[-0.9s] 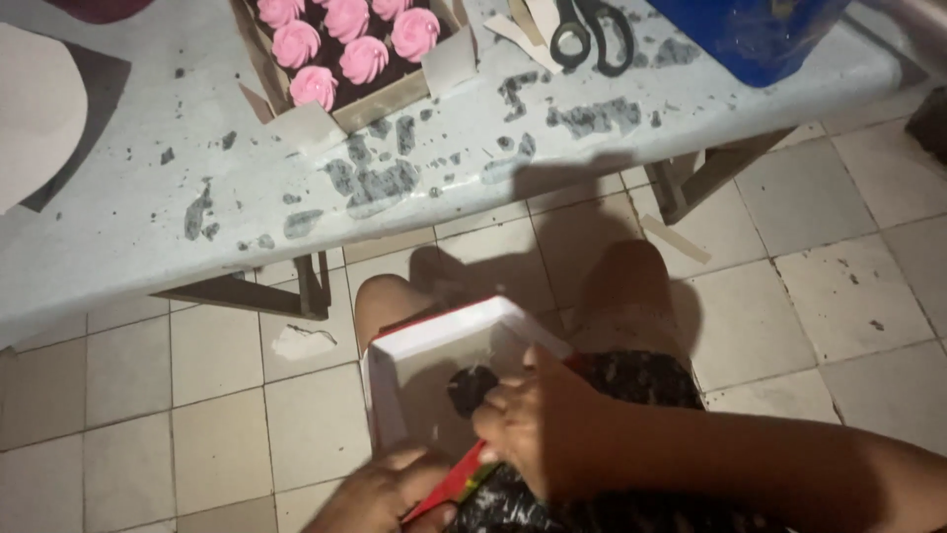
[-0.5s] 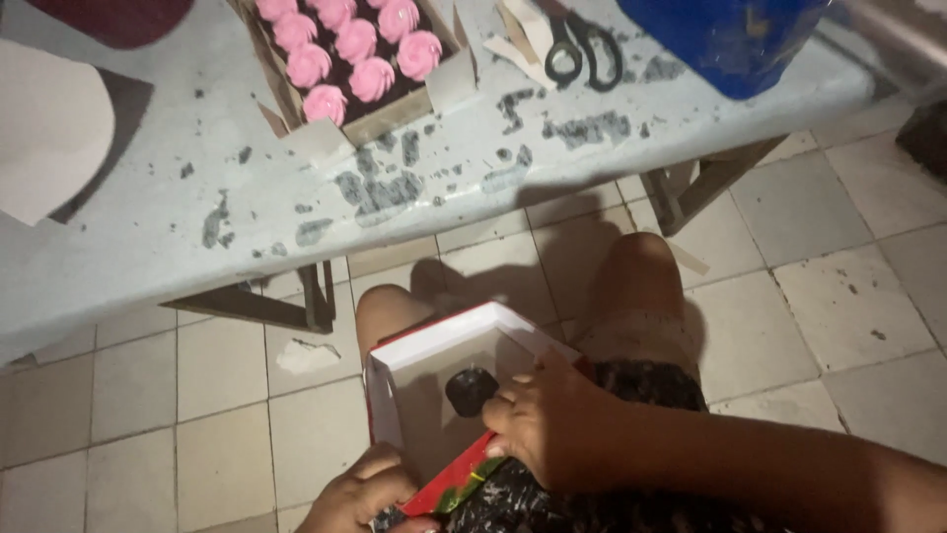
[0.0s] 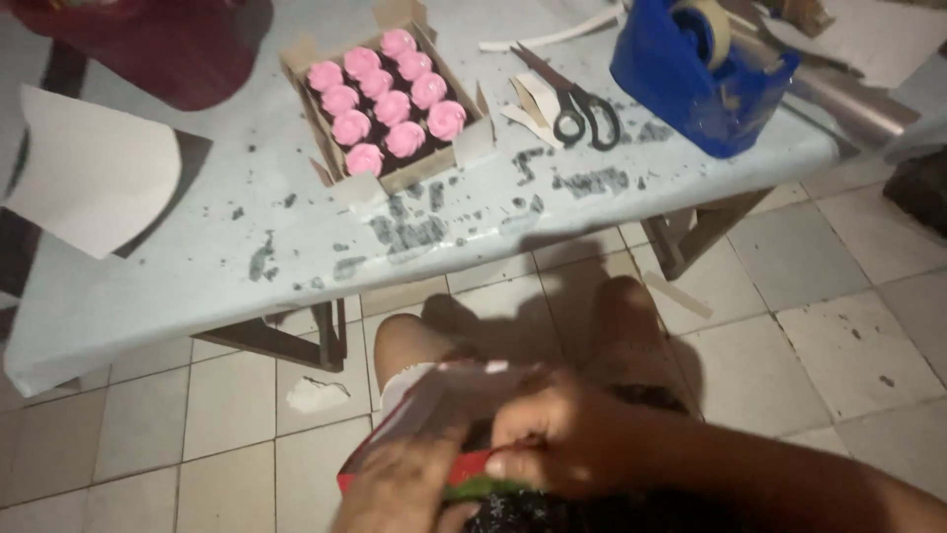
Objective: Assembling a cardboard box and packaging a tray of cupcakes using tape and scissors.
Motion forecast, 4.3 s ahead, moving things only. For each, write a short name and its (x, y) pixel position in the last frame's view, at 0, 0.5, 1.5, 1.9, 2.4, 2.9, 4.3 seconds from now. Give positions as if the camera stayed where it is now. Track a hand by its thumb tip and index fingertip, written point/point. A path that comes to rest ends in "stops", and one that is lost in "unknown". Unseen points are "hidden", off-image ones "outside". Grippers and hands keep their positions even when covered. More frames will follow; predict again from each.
red and green holiday box lid: (451, 432) (450, 422) (377, 97) (366, 78) (378, 92) (399, 117) (405, 123)
left hand: (463, 515)/(460, 424) (435, 457)/(427, 424) (292, 21)/(260, 34) (278, 6)/(271, 25) (288, 16)/(263, 43) (310, 41)/(280, 61) (323, 41)/(301, 59)
right hand: (494, 462)/(518, 460) (519, 439)/(506, 409) outside/(433, 8) outside outside outside outside/(417, 10)

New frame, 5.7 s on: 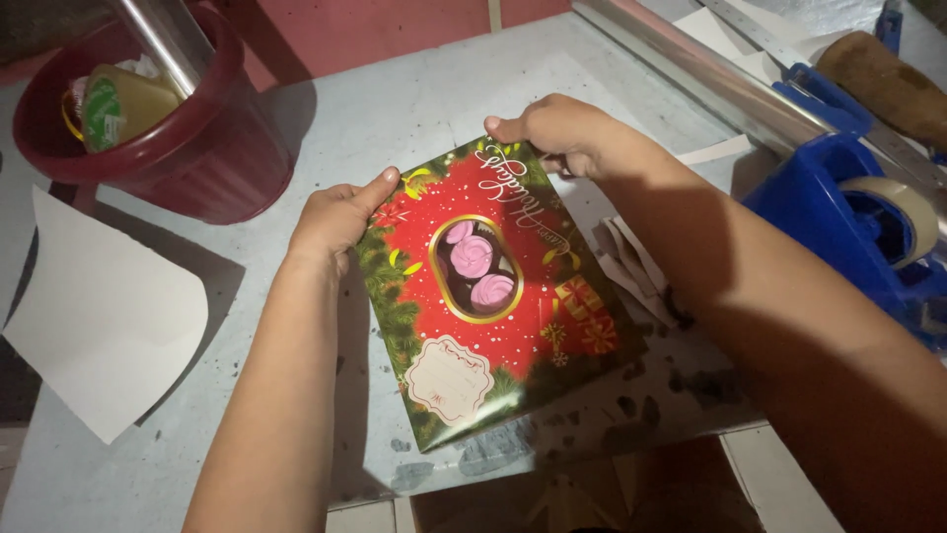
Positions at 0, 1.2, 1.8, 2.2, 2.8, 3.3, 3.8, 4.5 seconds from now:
red and green holiday box lid: (488, 284) (484, 287) (490, 292) (494, 297) (492, 301) (487, 308) (487, 305) (500, 329)
left hand: (398, 172)/(375, 208) (403, 171)/(385, 205) (526, 138)/(497, 161) (553, 127)/(511, 160) (557, 132)/(511, 162) (466, 139)/(444, 147) (396, 177)/(386, 192) (419, 382)/(401, 346)
right hand: (482, 129)/(523, 141) (502, 105)/(478, 146) (534, 154)/(505, 149) (550, 195)/(513, 163) (547, 194)/(518, 165) (535, 136)/(530, 140) (507, 172)/(518, 155) (588, 334)/(609, 284)

